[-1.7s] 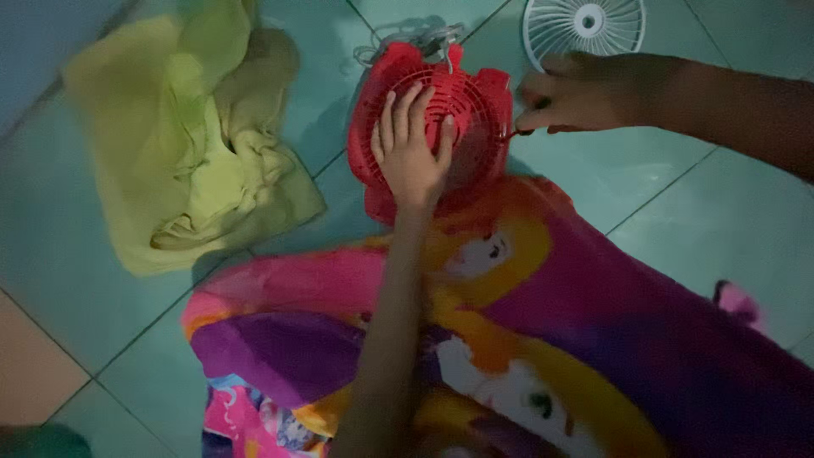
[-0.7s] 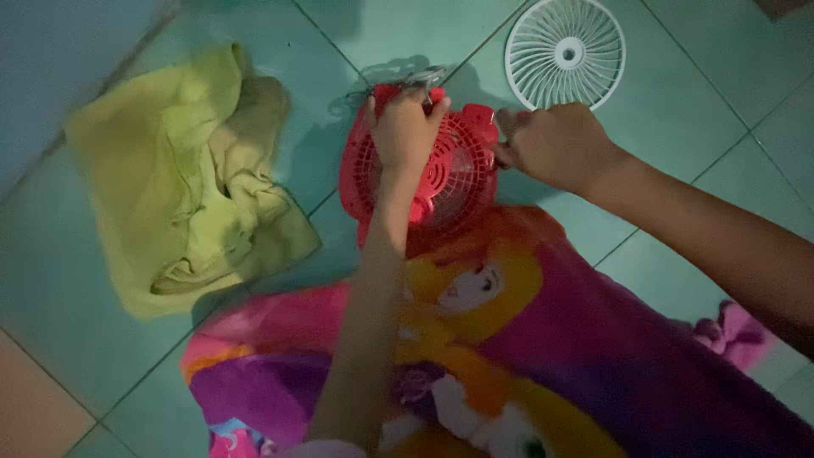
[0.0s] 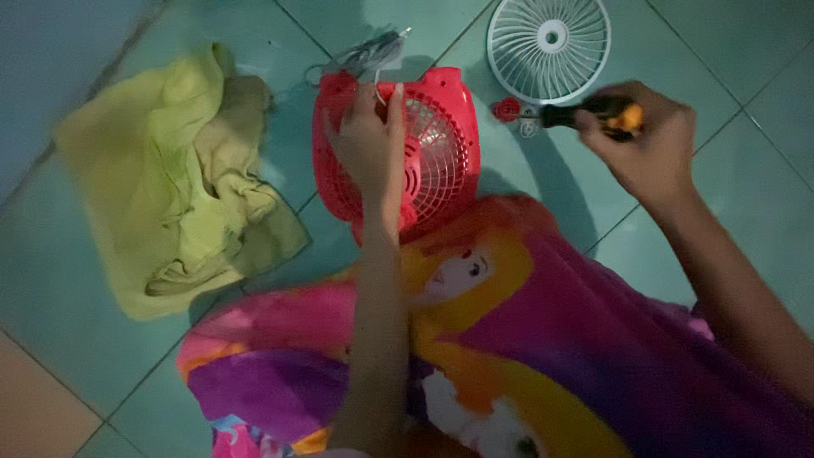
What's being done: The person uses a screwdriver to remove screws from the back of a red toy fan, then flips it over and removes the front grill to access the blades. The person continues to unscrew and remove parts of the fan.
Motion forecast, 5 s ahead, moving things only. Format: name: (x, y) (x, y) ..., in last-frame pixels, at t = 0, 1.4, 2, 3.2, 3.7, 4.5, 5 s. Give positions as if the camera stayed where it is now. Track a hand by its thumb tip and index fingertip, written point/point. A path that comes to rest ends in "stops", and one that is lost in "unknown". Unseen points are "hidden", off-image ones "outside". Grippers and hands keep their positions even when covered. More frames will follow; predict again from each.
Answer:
red car-shaped toy fan: (397, 153) (397, 158) (398, 165) (405, 168) (397, 160) (394, 167) (397, 160)
black and orange screwdriver: (588, 117) (528, 158) (510, 154) (492, 150) (486, 139) (489, 138) (456, 142)
left hand: (396, 90)/(381, 95) (405, 100)/(381, 99) (427, 98)/(410, 94) (421, 87)/(404, 91) (429, 95)/(405, 65) (503, 151)/(474, 123) (463, 176)/(462, 131)
right hand: (574, 120)/(597, 103) (517, 167)/(545, 150) (498, 166)/(507, 144) (497, 137)/(504, 119) (502, 147)/(484, 145) (493, 111)/(535, 135) (455, 162)/(456, 130)

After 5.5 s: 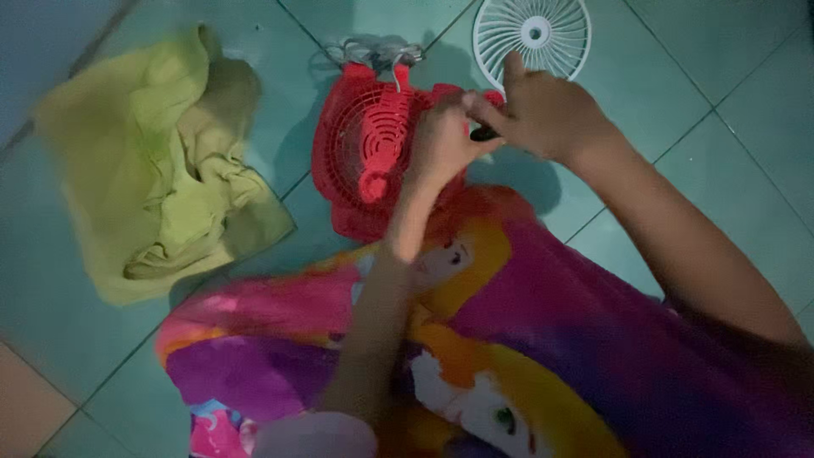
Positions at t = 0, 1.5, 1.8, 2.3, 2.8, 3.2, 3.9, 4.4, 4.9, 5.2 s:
red car-shaped toy fan: (388, 150) (392, 150) (393, 152) (396, 130) (394, 136) (392, 143) (404, 136) (396, 113) (404, 120) (405, 94)
black and orange screwdriver: (483, 131) (551, 172) (558, 185) (547, 179) (533, 175) (542, 162) (495, 138) (501, 111) (504, 121) (518, 105)
left hand: (496, 132)/(478, 106) (409, 140)/(368, 112) (411, 79)/(386, 69) (397, 74)/(381, 65) (399, 70)/(382, 69) (402, 59)/(387, 65) (334, 162)/(319, 153) (315, 159)/(307, 128) (352, 180)/(331, 140) (352, 162)/(323, 121)
right hand: (492, 111)/(527, 93) (575, 159)/(567, 167) (572, 177)/(568, 173) (558, 172)/(548, 164) (542, 181)/(538, 169) (521, 172)/(530, 174) (482, 145)/(484, 150) (486, 118)/(487, 113) (492, 126)/(485, 125) (509, 84)/(495, 71)

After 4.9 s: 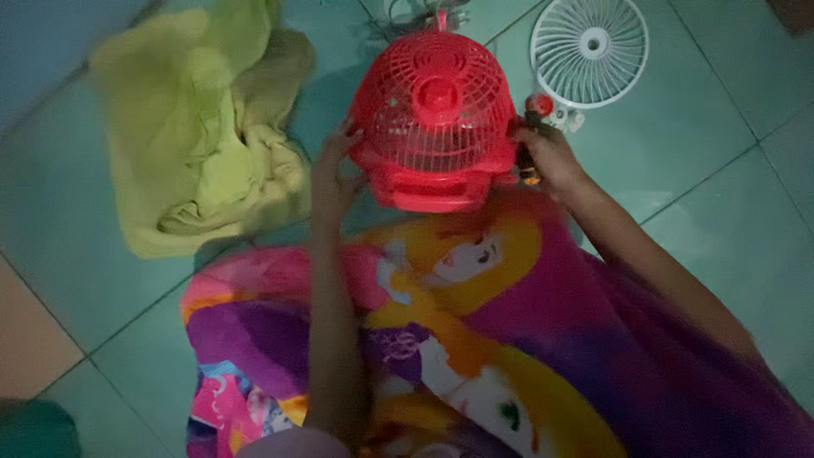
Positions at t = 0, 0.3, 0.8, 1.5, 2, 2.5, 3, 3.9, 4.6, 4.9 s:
red car-shaped toy fan: (434, 121) (440, 93) (450, 70) (440, 103) (462, 120) (451, 99) (443, 96) (430, 95) (436, 97) (443, 98)
black and orange screwdriver: (530, 134) (548, 116) (558, 92) (551, 90) (575, 122) (557, 87) (610, 105) (597, 158) (615, 185) (615, 185)
small white plastic hub piece: (575, 121) (575, 121) (575, 121) (575, 121) (575, 121) (575, 121) (575, 121) (575, 121) (579, 120) (591, 98)
bundled gray power cord: (422, 13) (422, 13) hidden hidden hidden (313, 158) hidden hidden hidden hidden
left hand: (376, 173)/(362, 131) (380, 153)/(359, 109) (392, 78)/(355, 50) (344, 47)/(356, 48) (376, 107)/(375, 97) (305, 162)/(301, 162) (375, 97)/(353, 76) (365, 95)/(348, 84) (370, 97)/(348, 85) (374, 101)/(349, 90)
right hand: (518, 136)/(511, 135) (540, 95)/(528, 84) (523, 101)/(535, 110) (515, 104)/(535, 115) (541, 137)/(551, 138) (528, 110)/(547, 109) (584, 88)/(588, 118) (585, 157)/(634, 151) (567, 138)/(585, 112) (587, 115)/(594, 104)

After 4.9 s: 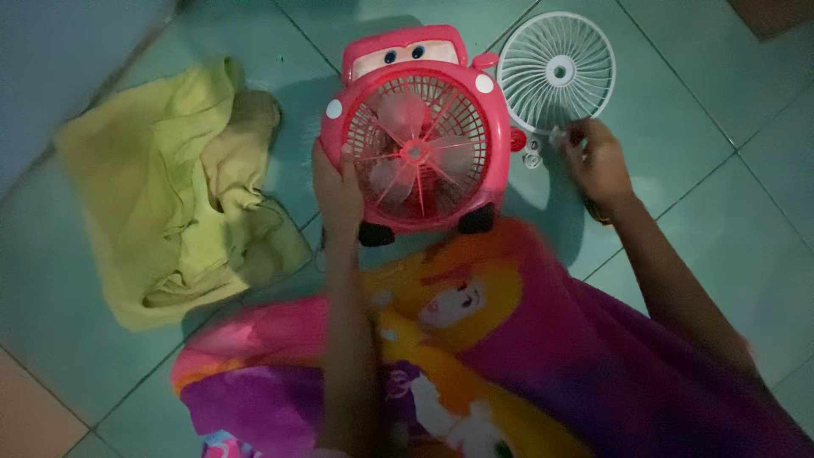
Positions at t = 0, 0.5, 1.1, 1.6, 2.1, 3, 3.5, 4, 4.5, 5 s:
small white plastic hub piece: (558, 137) (441, 131) (418, 152) (422, 148) (421, 151) (423, 150) (421, 148) (415, 155) stops
tiny metal screw: hidden hidden hidden hidden hidden hidden hidden (540, 164) (538, 197) (555, 215)
left hand: (344, 149)/(320, 138) (352, 149)/(317, 135) (411, 174)/(395, 135) (425, 160)/(417, 139) (427, 160)/(415, 139) (428, 157)/(412, 141) (426, 158)/(412, 142) (447, 165)/(400, 126) (533, 214)/(534, 194) (550, 219)/(552, 207)
right hand: (561, 142)/(567, 131) (450, 145)/(443, 118) (427, 168)/(417, 137) (546, 149)/(547, 135) (535, 155)/(535, 143) (545, 175)/(559, 137) (532, 150)/(535, 140) (547, 164)/(542, 163) (537, 203)/(530, 202) (559, 215)/(552, 218)

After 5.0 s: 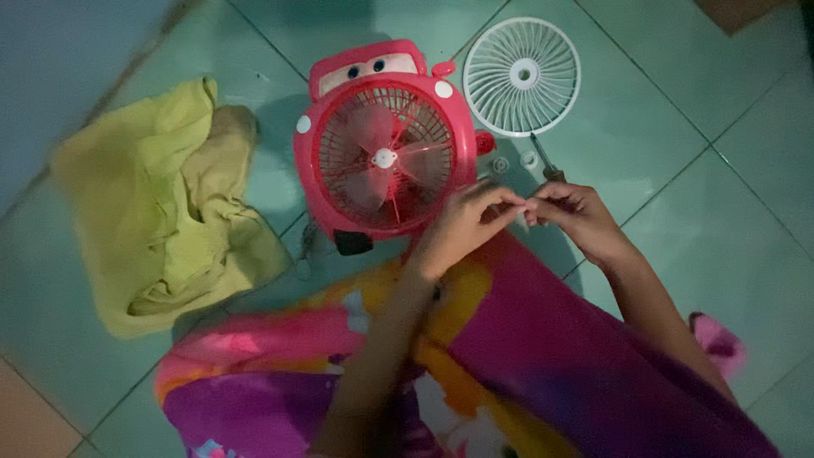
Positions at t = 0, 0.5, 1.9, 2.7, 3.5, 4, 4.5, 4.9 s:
black and orange screwdriver: (551, 173) (552, 183) (512, 207) (513, 214) (455, 204) (490, 126) (564, 131) (581, 178)
tiny metal screw: (527, 204) (463, 191) (476, 190) (467, 194) (412, 160) hidden hidden hidden
left hand: (519, 208)/(520, 196) (462, 193)/(462, 185) (457, 188)/(465, 182) (450, 192)/(457, 187) (399, 166)/(408, 156) (374, 168)/(350, 142) (386, 170)/(366, 149) (330, 160)/(302, 164)
right hand: (532, 203)/(526, 207) (545, 204)/(576, 181) (518, 232)/(519, 226) (516, 235)/(515, 233) (506, 221)/(497, 193) (554, 95)/(533, 98) (620, 107)/(601, 122) (590, 190)/(606, 188)

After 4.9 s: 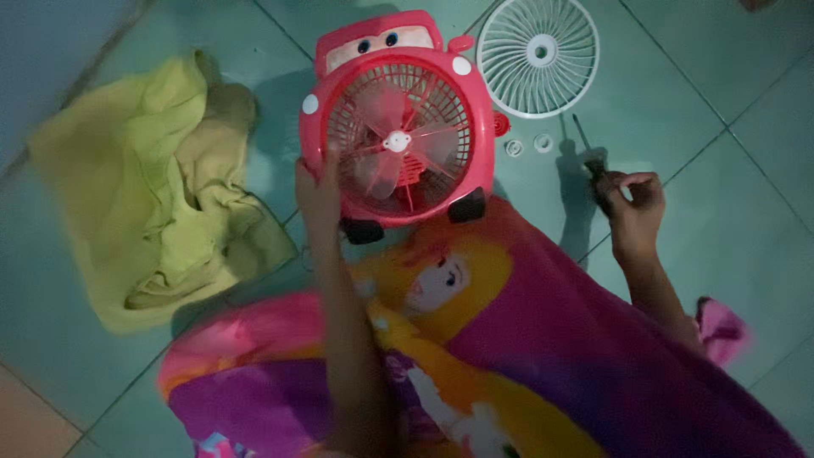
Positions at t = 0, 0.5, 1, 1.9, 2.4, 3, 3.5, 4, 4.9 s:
red car-shaped toy fan: (397, 127) (352, 126) (358, 129) (370, 129) (400, 121) (391, 120) (389, 120) (398, 118) (395, 128)
black and orange screwdriver: (598, 174) (578, 191) hidden hidden hidden (515, 153) stops
tiny metal screw: hidden (458, 117) (458, 117) (507, 110) (411, 118) (401, 125) (400, 128) hidden hidden
left hand: (332, 145)/(302, 148) (278, 143)/(271, 146) (292, 139)/(266, 134) (310, 148)/(275, 154) (346, 153)/(336, 153) (341, 152)/(334, 152) (339, 152)/(331, 144) (311, 176)/(282, 153) (347, 140)/(342, 136)
right hand: (603, 185)/(620, 184) (572, 210)/(587, 208) (538, 174)/(542, 148) (516, 109)/(517, 104) (419, 120)/(422, 109) (418, 134)/(413, 120) (420, 143)/(416, 131) (439, 144)/(424, 103) (475, 190)/(483, 154)

